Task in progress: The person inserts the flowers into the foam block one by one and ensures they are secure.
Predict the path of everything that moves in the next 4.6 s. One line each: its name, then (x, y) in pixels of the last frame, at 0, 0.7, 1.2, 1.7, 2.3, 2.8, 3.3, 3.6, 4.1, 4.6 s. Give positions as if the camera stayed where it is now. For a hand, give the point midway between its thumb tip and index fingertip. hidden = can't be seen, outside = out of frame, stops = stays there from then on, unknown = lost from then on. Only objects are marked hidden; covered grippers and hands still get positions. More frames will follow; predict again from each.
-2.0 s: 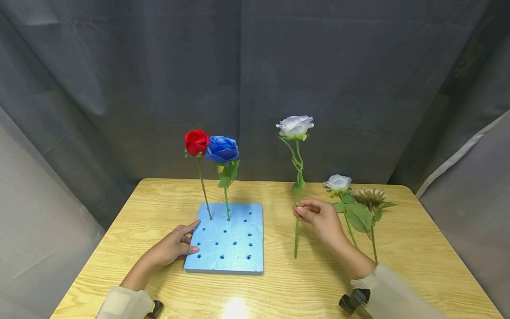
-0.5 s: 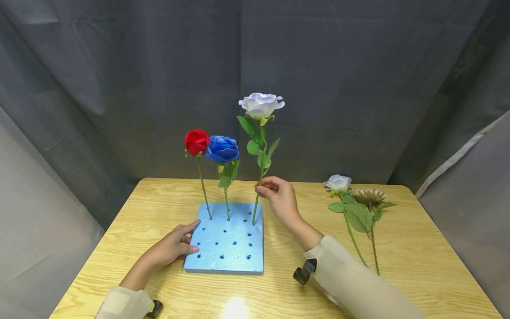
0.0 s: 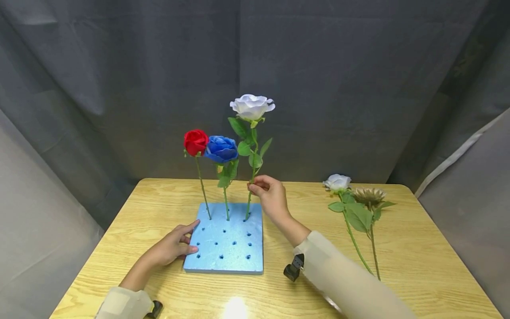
white rose with long leafy stem: (255, 154) (250, 158) (248, 160) (247, 162) (249, 163) (246, 163) (239, 165) stops
right hand: (257, 184) (254, 188) (252, 190) (252, 190) (251, 192) stops

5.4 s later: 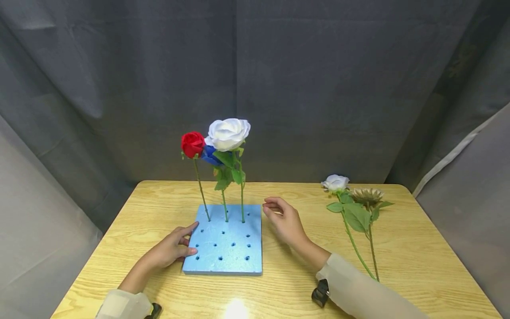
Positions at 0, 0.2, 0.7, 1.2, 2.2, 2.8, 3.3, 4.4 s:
right hand: (271, 203) (277, 206) (294, 212) (315, 215) (348, 224) (352, 230) stops

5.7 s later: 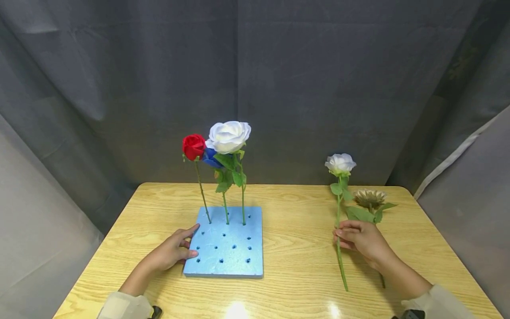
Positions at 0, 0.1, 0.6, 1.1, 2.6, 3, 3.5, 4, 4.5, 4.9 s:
white rose with curved stem: (339, 208) (337, 206) (328, 197) (312, 189) (244, 187) (232, 188) (222, 187) (205, 188) stops
right hand: (341, 227) (341, 227) (329, 220) (312, 219) (244, 221) (229, 221) (219, 219) (206, 222) (209, 218) (211, 216)

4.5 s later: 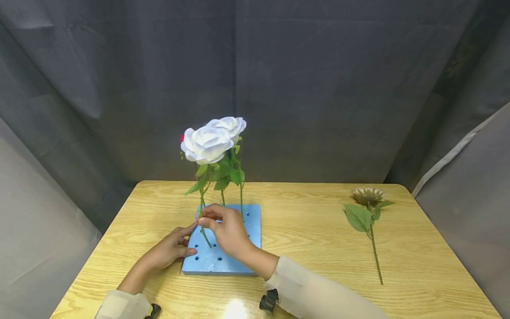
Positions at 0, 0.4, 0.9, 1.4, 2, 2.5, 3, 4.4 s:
right hand: (207, 216) (209, 214) (210, 214) (210, 216) (210, 219) (212, 219) (211, 220) (240, 220)

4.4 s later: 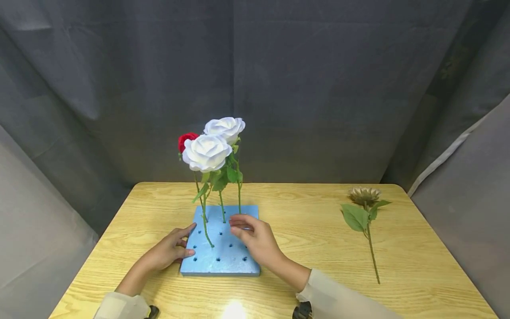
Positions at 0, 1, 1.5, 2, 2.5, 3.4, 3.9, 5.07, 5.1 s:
cream sunflower: (368, 221) (368, 221) (368, 221) (368, 221) (368, 221) (368, 221) (368, 221) (353, 214) (352, 213)
right hand: (238, 221) (289, 225) (322, 224) (357, 225) (372, 230) (371, 239) (372, 239) (356, 236) (355, 236)

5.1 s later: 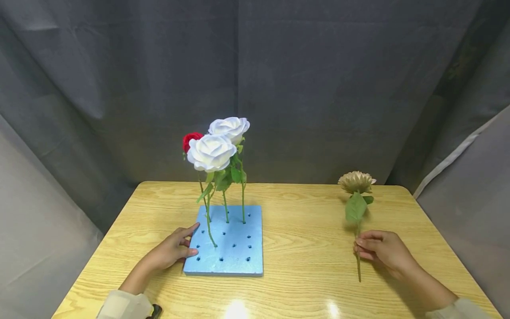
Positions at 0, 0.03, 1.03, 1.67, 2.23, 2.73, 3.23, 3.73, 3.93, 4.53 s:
cream sunflower: (358, 215) (356, 214) (314, 197) (284, 190) (266, 191) (259, 193) (257, 198) (253, 202) stops
right hand: (360, 238) (359, 238) (317, 224) (287, 217) (268, 216) (260, 221) (260, 225) (258, 229) stops

